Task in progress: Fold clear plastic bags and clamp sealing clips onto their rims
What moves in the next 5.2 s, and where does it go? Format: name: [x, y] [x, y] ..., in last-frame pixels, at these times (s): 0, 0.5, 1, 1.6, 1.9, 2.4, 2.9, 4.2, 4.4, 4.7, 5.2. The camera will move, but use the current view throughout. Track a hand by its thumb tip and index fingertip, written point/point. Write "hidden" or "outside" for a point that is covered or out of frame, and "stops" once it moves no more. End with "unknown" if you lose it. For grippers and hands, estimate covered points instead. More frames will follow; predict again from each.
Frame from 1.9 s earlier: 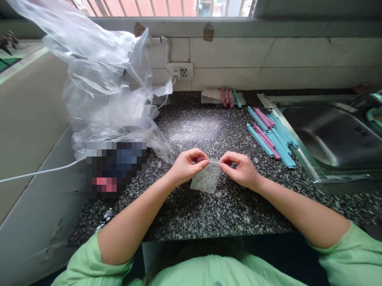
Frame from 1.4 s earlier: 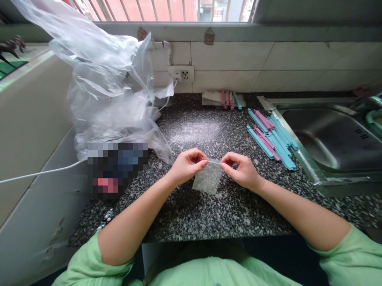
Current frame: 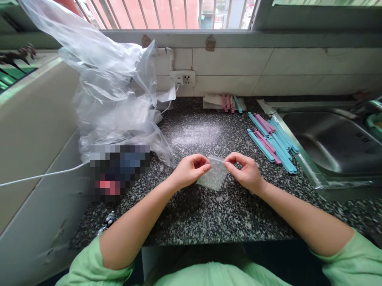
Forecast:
small clear plastic bag: [213, 175] [216, 173] [218, 166] [209, 164] [209, 163] [208, 163] [206, 163] [209, 171] [209, 166] [211, 169] [204, 175]
pink sealing clip: [264, 141] [264, 141] [264, 141] [264, 141] [264, 141] [264, 141] [258, 132] [209, 159] [206, 153] [211, 156] [213, 154]
left hand: [211, 166]/[209, 168] [211, 171]/[208, 174] [212, 176]/[205, 181] [208, 163]/[204, 168] [209, 161]/[204, 167] [208, 161]/[204, 165] [207, 159]/[207, 155] [214, 161]/[212, 163] [208, 156]/[210, 155] [211, 160]/[212, 159] [208, 160]/[212, 163]
right hand: [225, 162]/[226, 166] [226, 160]/[226, 164] [229, 156]/[230, 159] [253, 137]/[252, 138] [273, 145]/[274, 146] [265, 144]/[267, 148] [261, 139]/[263, 144] [221, 169]/[222, 167] [229, 157]/[228, 159] [221, 168]/[222, 165] [226, 163]/[226, 162]

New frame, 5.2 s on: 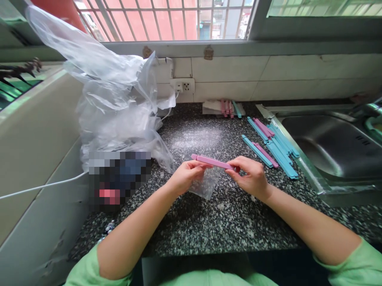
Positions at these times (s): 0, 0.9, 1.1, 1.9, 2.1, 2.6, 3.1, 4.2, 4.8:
pink sealing clip: [213, 163] [211, 165] [211, 166] [211, 166] [211, 166] [211, 166] [211, 163] [232, 159] [233, 161]
left hand: [208, 167]/[212, 169] [197, 154]/[205, 170] [198, 155]/[208, 171] [197, 155]/[203, 170] stops
right hand: [227, 170]/[227, 169] [225, 169]/[225, 169] [224, 171]/[224, 170] [224, 172]/[223, 171] [224, 172]/[224, 172] [224, 172]/[223, 171] [226, 170]/[223, 169] [230, 162]/[228, 157] [226, 164]/[228, 161]

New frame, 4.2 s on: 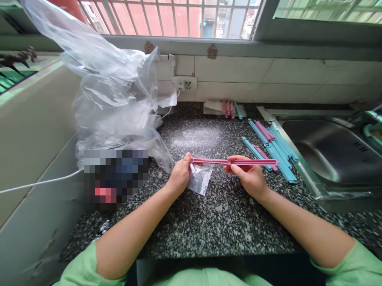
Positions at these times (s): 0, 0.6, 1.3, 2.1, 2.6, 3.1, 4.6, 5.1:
small clear plastic bag: [199, 179] [200, 181] [208, 178] [207, 180] [206, 178] [208, 181] [215, 182] [217, 182]
pink sealing clip: [233, 162] [233, 164] [236, 161] [229, 171] [229, 166] [210, 166] [215, 170] [215, 170]
left hand: [191, 153]/[201, 167] [191, 153]/[200, 166] [209, 166]/[210, 166] [207, 164]/[202, 171] [207, 164]/[202, 170] [208, 167]/[204, 173] [217, 176]/[216, 176] [218, 177]/[215, 177]
right hand: [230, 165]/[228, 160] [226, 167]/[228, 163] [229, 164]/[232, 161] [226, 173]/[225, 171] [228, 171]/[227, 166] [229, 173]/[228, 169] [229, 166]/[229, 170] [229, 165]/[230, 169]

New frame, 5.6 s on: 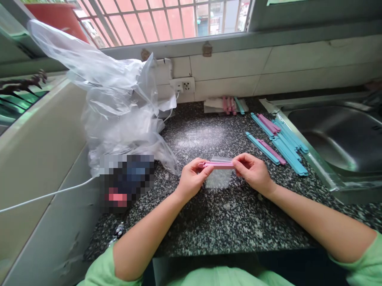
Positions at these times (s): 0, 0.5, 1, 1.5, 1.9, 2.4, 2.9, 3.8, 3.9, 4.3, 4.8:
small clear plastic bag: [218, 176] [216, 178] [215, 177] [215, 176] [217, 176] [221, 171] [211, 174] [209, 175] [212, 174] [219, 158] [216, 116]
pink sealing clip: [219, 164] [218, 166] [218, 165] [218, 165] [216, 163] [219, 159] [211, 161] [209, 162] [211, 161] [223, 147] [225, 113]
left hand: [214, 165]/[211, 169] [213, 165]/[210, 171] [214, 164]/[209, 171] [214, 164]/[208, 171] [217, 168]/[211, 173] [222, 180]/[217, 181] [211, 162]/[203, 170] [212, 164]/[211, 164] [214, 166]/[212, 167] [214, 158]/[209, 157] [216, 124]/[208, 114]
right hand: [232, 162]/[234, 165] [232, 165]/[234, 168] [231, 166]/[233, 168] [229, 169]/[229, 166] [231, 165]/[232, 166] [233, 163]/[234, 163] [225, 174]/[227, 174] [230, 168]/[229, 167] [230, 167]/[229, 166] [232, 156]/[233, 156] [227, 124]/[228, 124]

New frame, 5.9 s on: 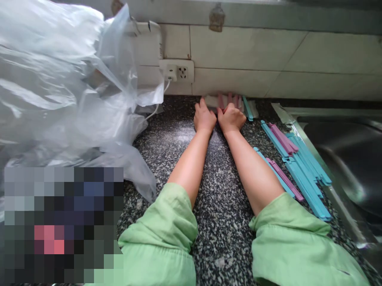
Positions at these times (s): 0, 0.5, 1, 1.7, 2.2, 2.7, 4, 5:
large clear plastic bag: hidden hidden hidden outside [106, 113] [197, 172] [238, 200] [205, 246]
left hand: [211, 112]/[205, 99] [211, 127]/[208, 125] [206, 209]/[214, 198] outside unknown
right hand: [220, 108]/[227, 109] [215, 125]/[218, 125] [208, 173]/[212, 177] [80, 69]/[89, 89] unknown

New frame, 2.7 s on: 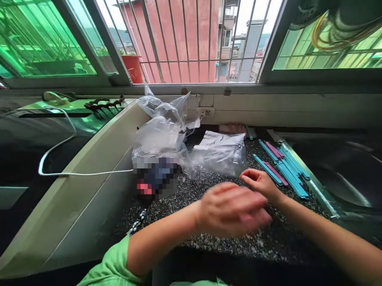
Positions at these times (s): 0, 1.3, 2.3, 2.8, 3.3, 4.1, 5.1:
large clear plastic bag: [220, 153] [241, 170] [224, 184] [231, 205] [231, 202] [230, 193] [236, 202]
left hand: [235, 199]/[241, 190] [227, 149]/[233, 127] [215, 219]/[216, 220] [218, 181]/[215, 169] [218, 179]/[212, 164] [214, 166]/[216, 155] [220, 214]/[217, 216]
right hand: [241, 176]/[242, 179] [251, 139]/[250, 141] [266, 224]/[268, 232] [271, 245]/[276, 251] [238, 162]/[236, 160] [232, 150]/[229, 151] [261, 220]/[261, 226]

